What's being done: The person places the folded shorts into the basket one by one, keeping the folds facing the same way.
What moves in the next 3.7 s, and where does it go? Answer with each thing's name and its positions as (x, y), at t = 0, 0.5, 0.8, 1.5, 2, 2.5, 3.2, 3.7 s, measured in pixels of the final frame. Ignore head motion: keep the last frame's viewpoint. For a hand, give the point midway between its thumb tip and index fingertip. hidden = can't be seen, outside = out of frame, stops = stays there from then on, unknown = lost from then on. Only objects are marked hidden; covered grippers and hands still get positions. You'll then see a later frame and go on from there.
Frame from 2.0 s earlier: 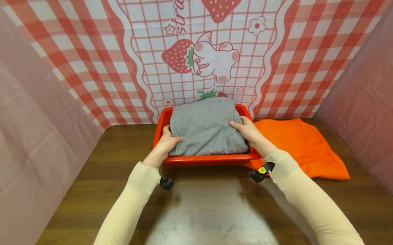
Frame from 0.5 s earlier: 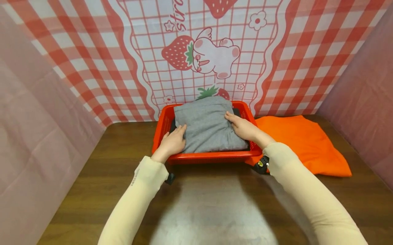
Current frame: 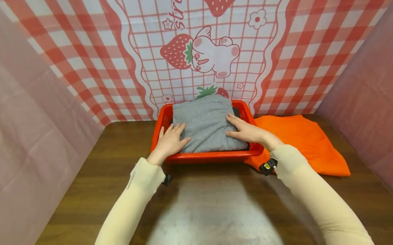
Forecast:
left hand: (192, 131) (190, 132) (189, 131) (210, 149) (215, 156) (227, 171) (247, 177) (254, 174)
right hand: (229, 124) (230, 127) (234, 128) (239, 134) (242, 140) (262, 139) (293, 132) (302, 129)

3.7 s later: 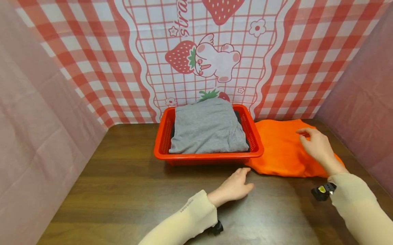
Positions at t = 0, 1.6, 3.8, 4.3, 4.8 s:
folded orange shorts: (292, 148) (290, 147) (295, 160) (295, 164) (294, 165)
left hand: (254, 175) (259, 164) (269, 174) (272, 172) (273, 169)
right hand: (301, 132) (317, 148) unknown

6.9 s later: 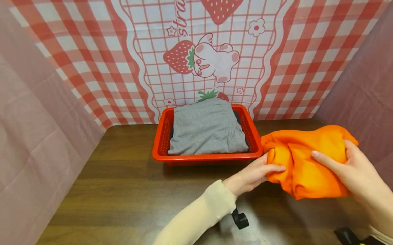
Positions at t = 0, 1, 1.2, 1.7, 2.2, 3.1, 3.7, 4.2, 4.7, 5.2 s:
folded orange shorts: (308, 162) (296, 154) (287, 152) (270, 145) (246, 141) (218, 133) (211, 125) (206, 113) (204, 122) (205, 123)
left hand: (288, 162) (270, 145) (264, 143) (249, 136) (225, 133) (197, 129) (190, 122) (184, 114) (185, 122) (186, 124)
right hand: (322, 150) (307, 149) (303, 149) (291, 143) (272, 137) (249, 127) (243, 118) (239, 106) (233, 112) (234, 114)

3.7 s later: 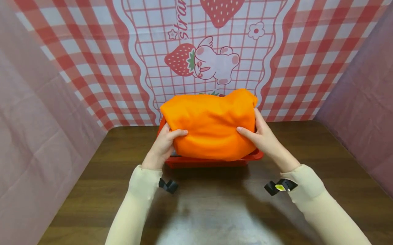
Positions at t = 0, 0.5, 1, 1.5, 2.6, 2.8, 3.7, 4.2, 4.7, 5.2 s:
folded orange shorts: (211, 126) (207, 115) (205, 123) (206, 124) (208, 128) (208, 128) (208, 123) (209, 127) stops
left hand: (190, 124) (185, 115) (185, 123) (187, 125) (186, 129) (186, 123) (186, 109) (185, 115) (189, 114) (197, 131)
right hand: (243, 119) (239, 107) (233, 114) (234, 116) (236, 125) (237, 123) (232, 104) (237, 108) (238, 110) (230, 130)

